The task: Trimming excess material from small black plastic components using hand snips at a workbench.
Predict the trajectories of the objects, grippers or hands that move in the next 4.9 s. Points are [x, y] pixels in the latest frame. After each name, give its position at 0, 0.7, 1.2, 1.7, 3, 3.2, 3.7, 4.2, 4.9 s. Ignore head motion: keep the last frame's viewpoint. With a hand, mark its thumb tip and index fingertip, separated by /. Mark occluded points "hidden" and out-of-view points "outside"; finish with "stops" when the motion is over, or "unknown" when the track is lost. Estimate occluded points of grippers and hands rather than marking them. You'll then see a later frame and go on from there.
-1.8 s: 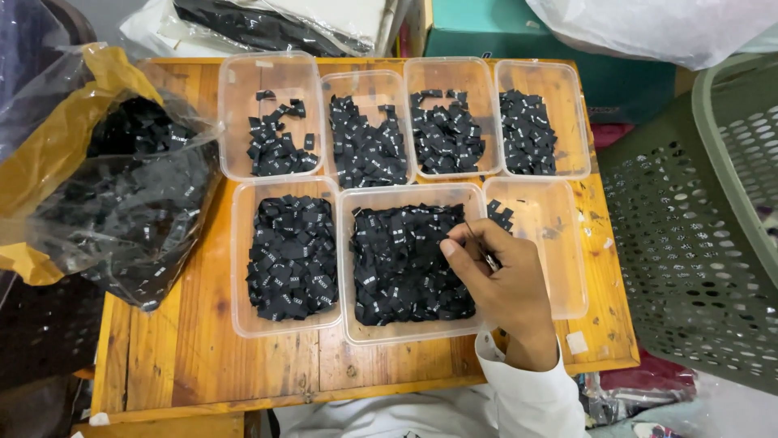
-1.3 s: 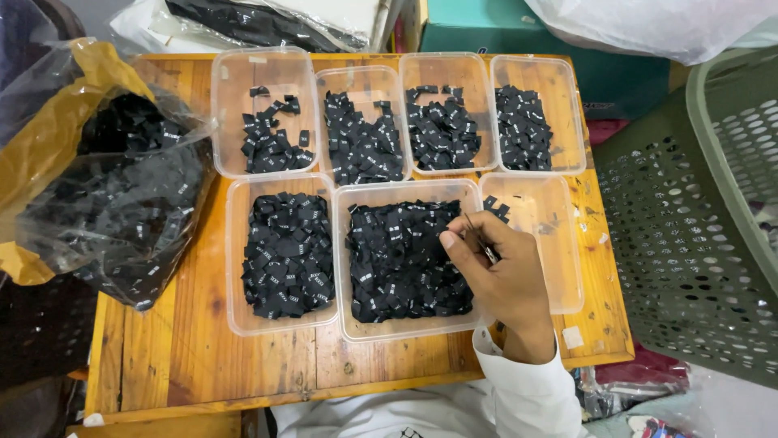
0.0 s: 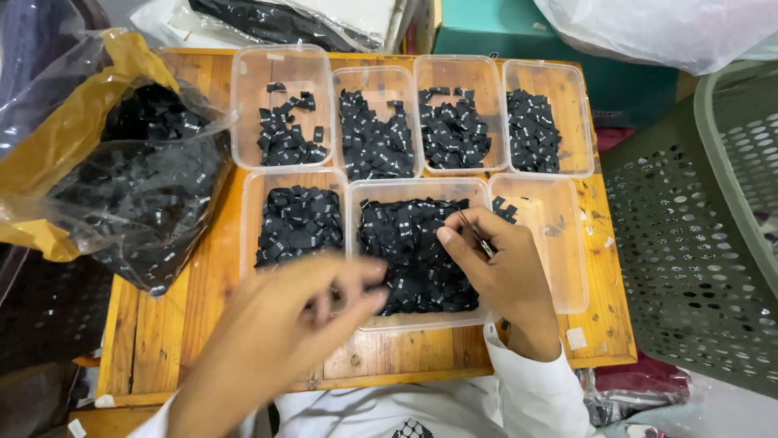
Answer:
small black thread snips: [478, 237] [474, 234] [461, 238] [464, 237] [463, 242] [464, 242] [464, 240] [466, 241] [475, 237]
left hand: [373, 322]/[387, 285] [424, 239]/[430, 239] [420, 236]/[425, 221] [418, 244]/[430, 220] [420, 246]/[414, 217] [421, 250]/[414, 220] [421, 234]/[426, 226] [418, 234]/[428, 222] [422, 230]/[415, 235]
right hand: [444, 233]/[445, 236] [441, 229]/[441, 234] [430, 234]/[430, 237] [433, 235]/[434, 241] [432, 238]/[424, 231] [433, 238]/[430, 241] [433, 234]/[431, 235] [435, 237]/[433, 236] [444, 235]/[438, 229]

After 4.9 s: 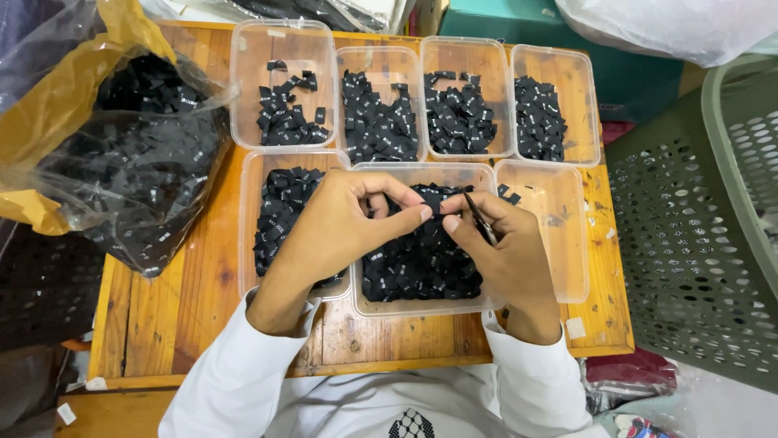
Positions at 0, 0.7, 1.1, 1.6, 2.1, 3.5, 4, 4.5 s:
small black thread snips: [480, 220] [477, 198] [477, 213] [487, 211] [477, 220] [444, 221] stops
left hand: [428, 211]/[420, 216] [429, 210]/[424, 213] [431, 216]/[429, 220] [438, 218]/[439, 219] [427, 203]/[423, 204] [430, 210]/[430, 205] stops
right hand: [449, 218]/[442, 212] [475, 204]/[449, 194] [450, 215]/[441, 210] [456, 209]/[453, 219] [496, 207]/[446, 211] [455, 217]/[417, 226] [456, 217]/[422, 229] [457, 218]/[428, 231]

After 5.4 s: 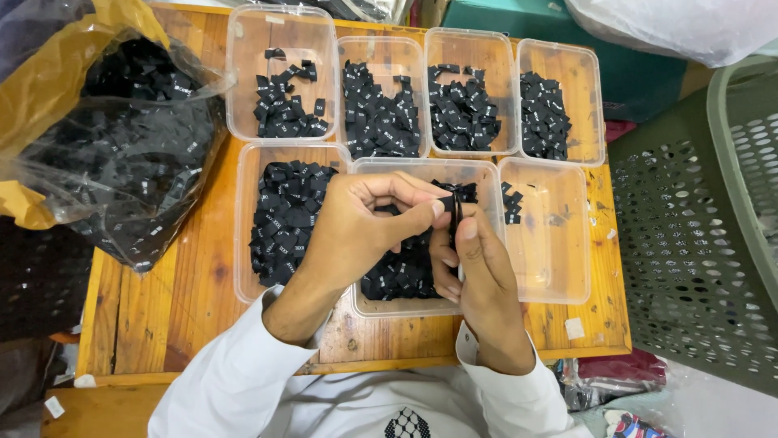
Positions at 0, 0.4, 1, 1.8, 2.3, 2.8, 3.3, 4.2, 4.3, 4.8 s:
small black thread snips: [456, 223] [453, 220] [468, 227] [501, 213] [501, 214] [510, 211] [513, 206] [507, 209] stops
small black size label: [446, 203] [447, 204] [444, 202] [449, 194] [453, 208] [459, 212] [450, 202] [460, 210] stops
left hand: [437, 211]/[440, 206] [437, 212]/[439, 205] [435, 211]/[438, 204] [433, 186]/[448, 186] [443, 213]/[445, 191] [449, 230]/[452, 204] [445, 214]/[446, 174] [452, 221]/[450, 204] [451, 222]/[451, 205] [448, 228]/[450, 207]
right hand: [469, 219]/[433, 227] [466, 217]/[432, 228] [485, 217]/[446, 220] [465, 213]/[463, 215] [467, 216]/[464, 207] [473, 213]/[472, 208] [485, 203]/[473, 192] [473, 209]/[467, 200] [465, 213]/[465, 203] [465, 209]/[466, 208]

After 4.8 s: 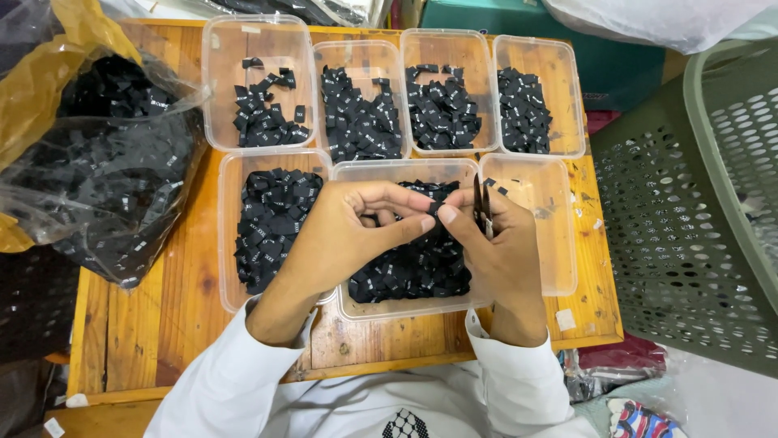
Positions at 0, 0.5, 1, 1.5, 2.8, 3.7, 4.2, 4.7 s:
small black thread snips: [483, 207] [481, 208] [478, 208] [483, 208] [442, 214] stops
small black size label: [435, 209] [434, 213] [435, 208] [428, 207] [420, 195] stops
left hand: [427, 228]/[429, 206] [422, 226]/[426, 211] [425, 218]/[428, 201] [429, 217]/[430, 205] [427, 201]/[425, 204] stops
right hand: [446, 207]/[447, 206] [443, 213]/[446, 208] [443, 211]/[445, 208] [450, 207]/[449, 199] [461, 209]/[425, 219] [464, 211]/[428, 221] stops

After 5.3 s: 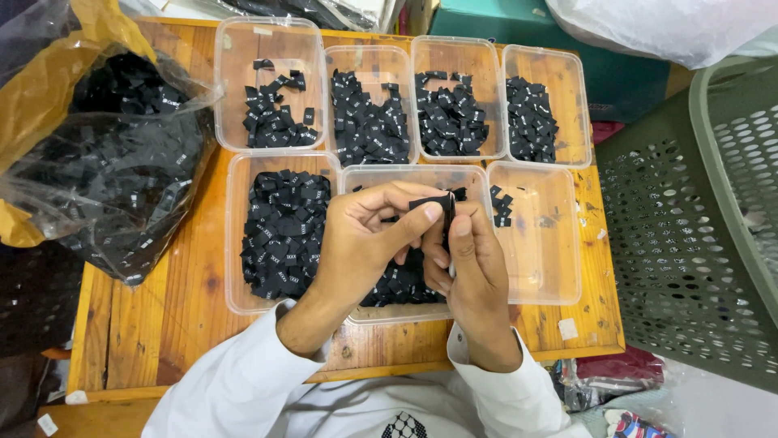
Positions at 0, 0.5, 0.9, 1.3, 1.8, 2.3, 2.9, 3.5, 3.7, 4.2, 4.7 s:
small black thread snips: [447, 223] [449, 223] [449, 223] [449, 223] [456, 224] [489, 215] [493, 209] [503, 208] [503, 208] [501, 221] [600, 218]
small black size label: [429, 203] [430, 205] [431, 205] [430, 205] [429, 205] [437, 213] [443, 206] [431, 197] [432, 197] [447, 215] [538, 219]
left hand: [436, 209]/[433, 213] [437, 212]/[436, 216] [437, 213]/[435, 219] [436, 212]/[435, 215] [437, 213]/[435, 216] [444, 219]/[441, 219] [431, 206]/[437, 206] [430, 207]/[431, 200] [431, 209]/[434, 203] [439, 215]/[441, 207] [427, 198]/[436, 198]
right hand: [470, 218]/[438, 228] [467, 219]/[438, 226] [468, 219]/[441, 226] [470, 220]/[441, 229] [476, 216]/[445, 220] [462, 216]/[455, 205] [465, 210]/[458, 208] [479, 205]/[464, 205] [479, 203]/[460, 202] [467, 222]/[466, 214] [560, 218]/[560, 225]

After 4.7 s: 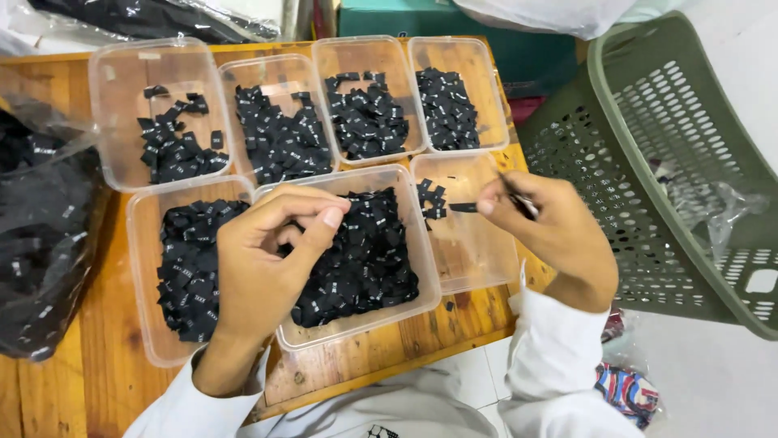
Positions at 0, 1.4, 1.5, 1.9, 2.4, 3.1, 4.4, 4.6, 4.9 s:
small black thread snips: [517, 198] [466, 186] [453, 194] [391, 232] [354, 323] [369, 279] [343, 287] [339, 291] [326, 316]
small black size label: [463, 208] [443, 233] stops
left hand: [335, 212]/[344, 210] [289, 198]/[298, 201] [259, 195]/[269, 200] outside/[44, 295] [181, 322]/[171, 309] [226, 382]/[199, 357] [272, 208]/[268, 188] [266, 210]/[265, 193] [261, 212]/[264, 198]
right hand: [480, 204]/[483, 210] [439, 194]/[432, 193] [427, 205]/[422, 202] [361, 242]/[375, 247] [347, 344]/[344, 336] [342, 302]/[327, 289] [344, 297]/[334, 279] [335, 306]/[315, 282] [328, 324]/[302, 304]

